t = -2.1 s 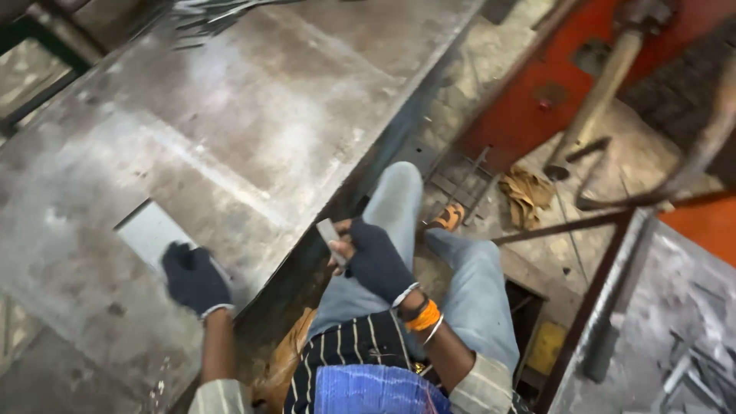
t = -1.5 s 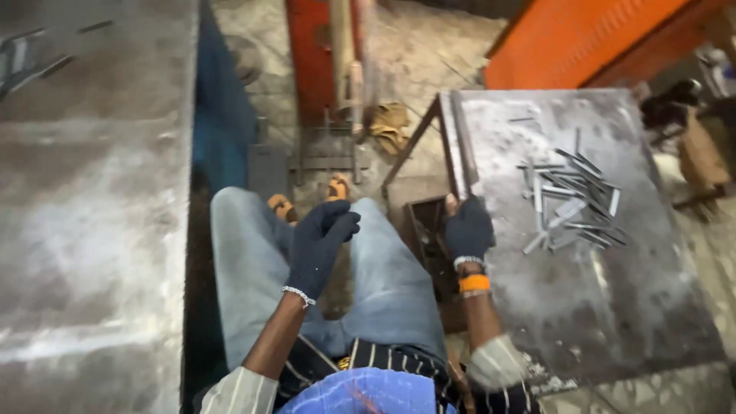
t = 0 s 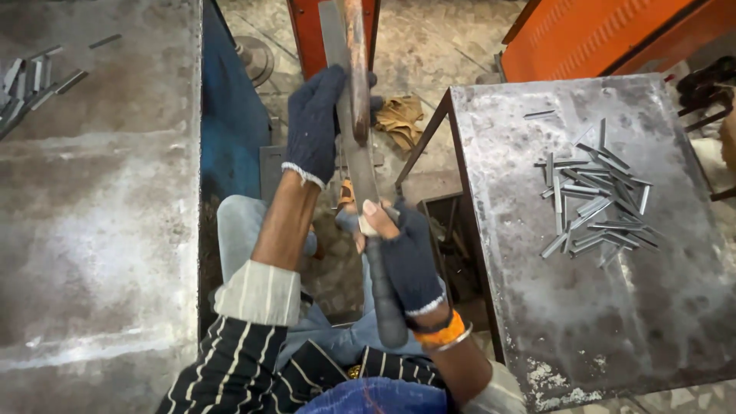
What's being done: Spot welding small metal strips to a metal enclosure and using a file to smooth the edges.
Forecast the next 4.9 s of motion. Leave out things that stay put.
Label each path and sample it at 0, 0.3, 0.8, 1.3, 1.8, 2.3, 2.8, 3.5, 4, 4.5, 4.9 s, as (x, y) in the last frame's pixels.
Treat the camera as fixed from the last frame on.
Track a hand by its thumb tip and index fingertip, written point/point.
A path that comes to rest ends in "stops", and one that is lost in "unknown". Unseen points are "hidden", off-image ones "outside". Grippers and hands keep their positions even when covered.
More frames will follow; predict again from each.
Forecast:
small metal strip: (390, 214) (379, 249) (390, 269) (395, 236) (399, 256) hidden hidden hidden (483, 273) hidden hidden
long flat file with black handle: (362, 178) (350, 205) (358, 217) (365, 199) (371, 217) (371, 218) (359, 179) (385, 178) (375, 178) (391, 147) (349, 133)
left hand: (336, 76)/(359, 76) (332, 96)/(356, 106) (337, 123)/(364, 118) (343, 99)/(366, 95) (346, 104)/(371, 104) (344, 111)/(366, 112) (330, 67)/(353, 75) (335, 59)/(353, 57) (332, 99)/(340, 96) (306, 121)/(304, 123) (251, 119)/(254, 132)
right hand: (370, 207)/(349, 219) (359, 242)/(340, 249) (371, 261)/(353, 273) (374, 225)/(359, 242) (378, 241)/(363, 251) (378, 254)/(365, 255) (365, 207)/(352, 221) (385, 208)/(392, 212) (460, 285)/(452, 242) (514, 192)/(485, 170) (450, 175)/(423, 151)

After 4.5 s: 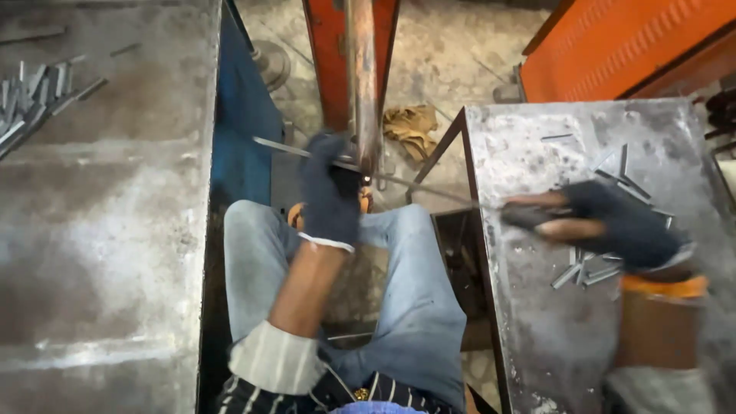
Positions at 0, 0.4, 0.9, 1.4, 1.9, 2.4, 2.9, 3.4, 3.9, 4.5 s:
small metal strip: hidden hidden hidden hidden hidden hidden hidden (479, 323) (458, 311) (432, 301)
long flat file with black handle: (414, 186) (372, 179) (354, 177) (364, 172) (366, 173) (343, 166) (312, 207) (388, 223) (377, 209) (375, 209)
left hand: (331, 143)/(330, 144) (278, 136)/(280, 148) (254, 140)/(259, 156) (306, 80)/(309, 98) (302, 75)/(306, 89) (264, 127)/(273, 128) (217, 153)/(233, 162) (346, 134)/(345, 126) (331, 110)/(338, 108) (341, 100)/(345, 99)
right hand: (539, 235)/(509, 207) (472, 211)/(447, 182) (449, 205)/(439, 186) (426, 249)/(426, 211) (425, 246)/(425, 213) (439, 208)/(428, 178) (403, 250)/(405, 231) (452, 323)/(444, 321) (433, 312)/(430, 306) (428, 303)/(421, 297)

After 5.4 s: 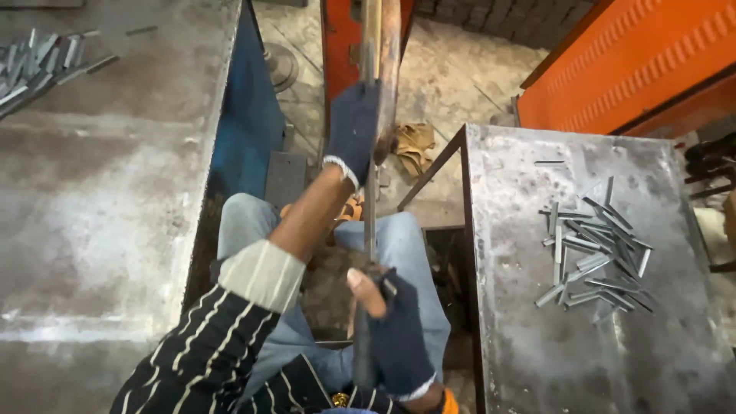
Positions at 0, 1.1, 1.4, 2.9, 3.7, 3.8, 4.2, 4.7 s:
small metal strip: (389, 286) hidden hidden hidden hidden hidden (387, 324) (407, 292)
long flat file with black handle: (370, 207) (433, 181) (362, 175) (419, 166) (298, 185) (295, 209) (333, 241) (363, 203)
left hand: (372, 79)/(379, 87) (350, 150)/(359, 148) (271, 139)/(282, 141) (327, 225)/(333, 225) (225, 132)/(244, 134) (228, 148)/(243, 150) (310, 184)/(322, 184) (342, 121)/(355, 124)
right hand: (358, 275)/(353, 281) (502, 249)/(499, 239) (459, 191)/(470, 189) (550, 37)/(532, 78) (373, 233)/(386, 247) (363, 269)/(378, 278) (365, 328)/(355, 327) (380, 293)/(364, 287)

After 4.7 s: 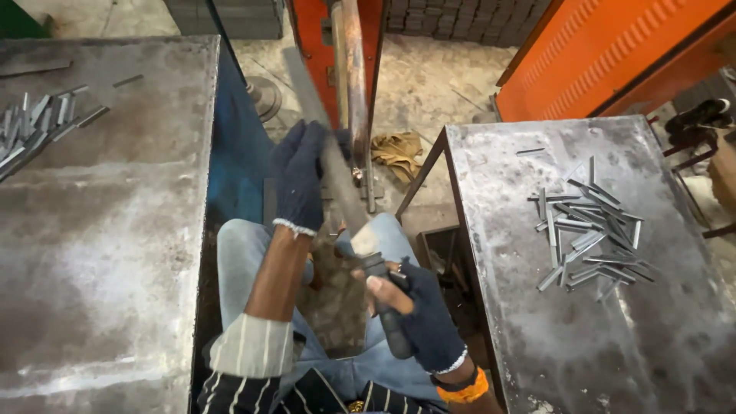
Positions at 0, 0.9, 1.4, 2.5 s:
long flat file with black handle: (347, 201) (370, 216) (464, 229) (502, 212)
left hand: (316, 127)/(329, 128) (351, 122)/(373, 127) (340, 180)/(352, 184) (346, 273)/(350, 275)
right hand: (371, 280)/(356, 278) (379, 269)/(367, 283) (463, 263)/(461, 270) unknown

